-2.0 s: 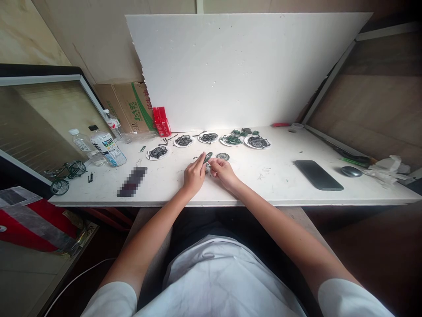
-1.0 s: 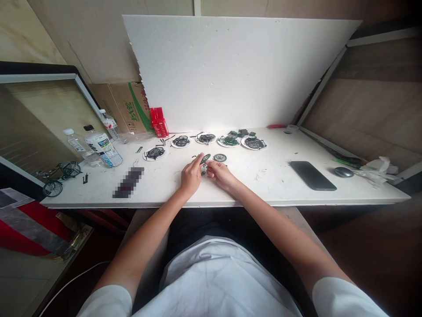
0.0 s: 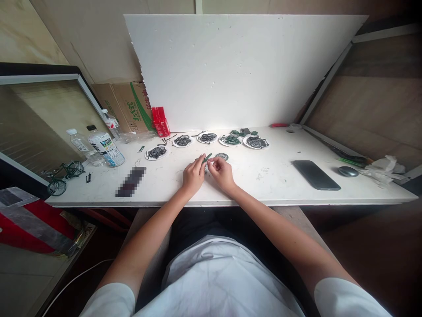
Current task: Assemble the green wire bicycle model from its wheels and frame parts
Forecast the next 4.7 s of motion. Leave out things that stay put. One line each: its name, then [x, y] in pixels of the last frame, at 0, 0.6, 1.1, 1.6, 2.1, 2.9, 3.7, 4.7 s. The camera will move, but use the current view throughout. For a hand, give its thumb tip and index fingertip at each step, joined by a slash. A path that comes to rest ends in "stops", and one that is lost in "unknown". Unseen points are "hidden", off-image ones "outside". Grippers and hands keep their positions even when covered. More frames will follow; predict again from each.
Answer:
green wire bicycle frame with wheel: [206, 160] [205, 161] [205, 161] [204, 161] [195, 158] [197, 159] [194, 155] [201, 158]
left hand: [205, 164]/[207, 154] [204, 164]/[206, 154] [204, 164]/[206, 154] [203, 164]/[205, 154] [191, 154]/[187, 149] [196, 155]/[195, 154] [193, 156]/[192, 155] [204, 162]/[203, 161]
right hand: [208, 162]/[208, 164] [207, 160]/[207, 163] [207, 160]/[207, 165] [207, 159]/[208, 164] [211, 158]/[211, 157] [207, 167]/[205, 156] [206, 177]/[196, 176] [214, 159]/[210, 155]

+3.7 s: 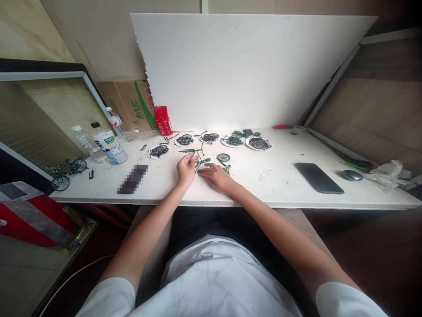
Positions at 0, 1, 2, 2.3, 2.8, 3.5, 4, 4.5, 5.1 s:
left hand: [195, 156]/[194, 154] [206, 161]/[205, 160] [207, 162]/[207, 162] [206, 163]/[207, 161] [206, 162]/[206, 161] [202, 162]/[203, 157] [209, 166]/[203, 159] [209, 165]/[201, 161] [208, 167]/[199, 163]
right hand: [207, 177]/[197, 175] [216, 159]/[212, 155] [212, 164]/[209, 160] [213, 164]/[208, 162] [212, 165]/[208, 162] [210, 165]/[207, 161] [209, 166]/[205, 163] [209, 167]/[206, 160] [209, 169]/[207, 166]

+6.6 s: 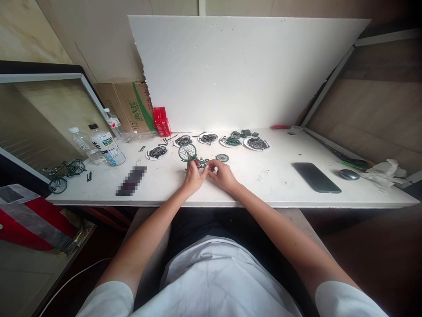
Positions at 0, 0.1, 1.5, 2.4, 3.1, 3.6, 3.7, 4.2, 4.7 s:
green wire bicycle frame with wheel: [196, 160] [196, 161] [193, 155] [179, 151] [181, 156] [183, 159] stops
left hand: [208, 167]/[199, 164] [207, 167]/[199, 164] [195, 156]/[196, 153] [186, 156]/[182, 153] [187, 158]/[182, 156] [189, 161]/[185, 158] [189, 161]/[185, 158] [185, 162]/[181, 159] [184, 164]/[182, 160]
right hand: [208, 170]/[206, 166] [208, 170]/[206, 166] [212, 168]/[203, 163] [230, 157]/[222, 154] [226, 160]/[224, 159] [223, 162]/[223, 163] [223, 161]/[223, 162] [225, 160]/[225, 157] [224, 160]/[225, 162]

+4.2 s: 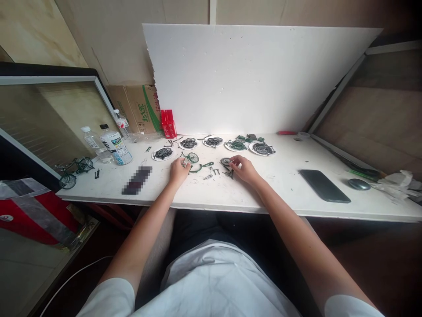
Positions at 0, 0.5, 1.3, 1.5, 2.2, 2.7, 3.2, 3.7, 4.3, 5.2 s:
right hand: [230, 163]/[230, 161] [229, 163]/[230, 166] [239, 171]/[233, 173] [238, 172]/[229, 174] [230, 171]/[229, 174] [225, 175]/[229, 175] [224, 176]/[228, 176] [226, 166]/[229, 168] [233, 157]/[234, 160] [229, 163]/[228, 162]

